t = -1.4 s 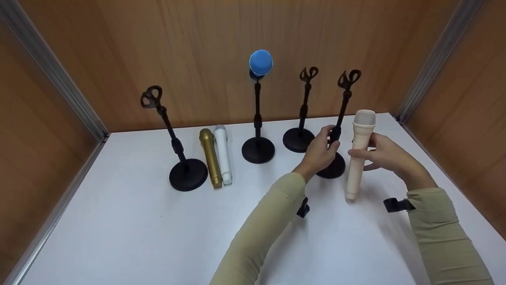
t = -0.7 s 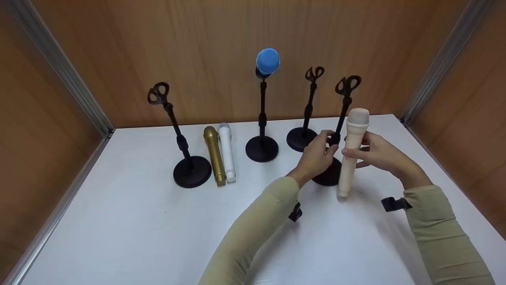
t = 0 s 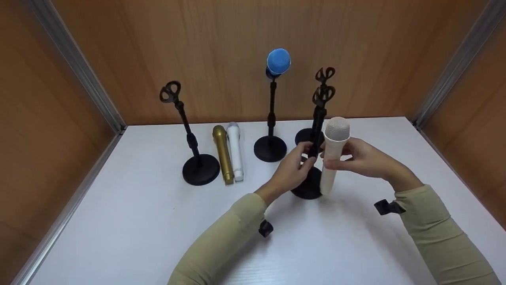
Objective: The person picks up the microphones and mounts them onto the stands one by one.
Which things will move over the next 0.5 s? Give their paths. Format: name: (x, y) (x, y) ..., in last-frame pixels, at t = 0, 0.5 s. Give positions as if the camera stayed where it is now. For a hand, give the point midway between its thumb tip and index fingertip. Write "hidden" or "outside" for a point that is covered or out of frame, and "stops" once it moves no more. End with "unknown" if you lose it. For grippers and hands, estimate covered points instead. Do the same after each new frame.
cream microphone: (332, 154) (321, 147)
black microphone stand: (314, 150) (291, 156)
left hand: (312, 152) (289, 157)
right hand: (321, 156) (309, 154)

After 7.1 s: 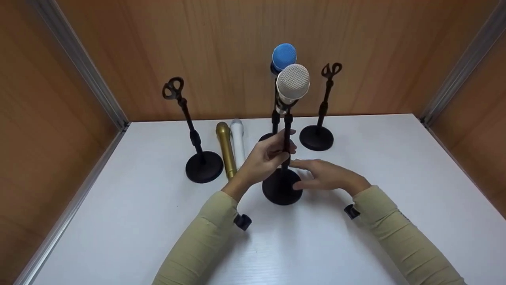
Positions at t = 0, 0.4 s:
right hand: (286, 177) (279, 188)

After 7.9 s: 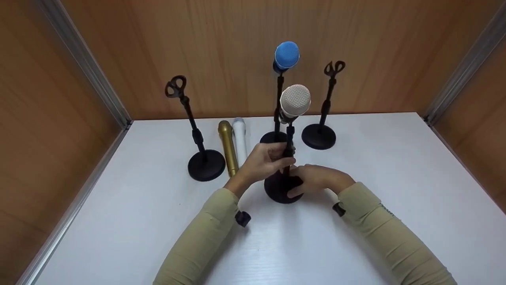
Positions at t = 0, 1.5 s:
left hand: (291, 157) (277, 165)

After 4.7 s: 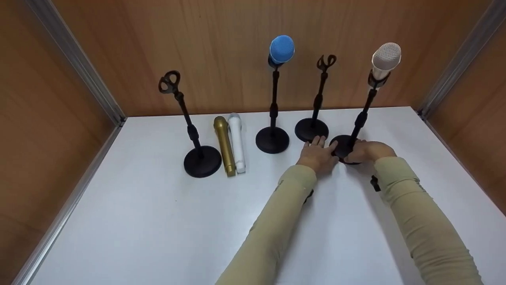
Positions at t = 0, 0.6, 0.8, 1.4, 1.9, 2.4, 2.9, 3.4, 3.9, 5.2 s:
left hand: (335, 150) (311, 144) (282, 143) (198, 161) stops
right hand: (349, 151) (338, 156) (318, 150) (263, 142) (243, 144) (234, 142) (233, 136) (234, 140) (233, 143) (236, 135)

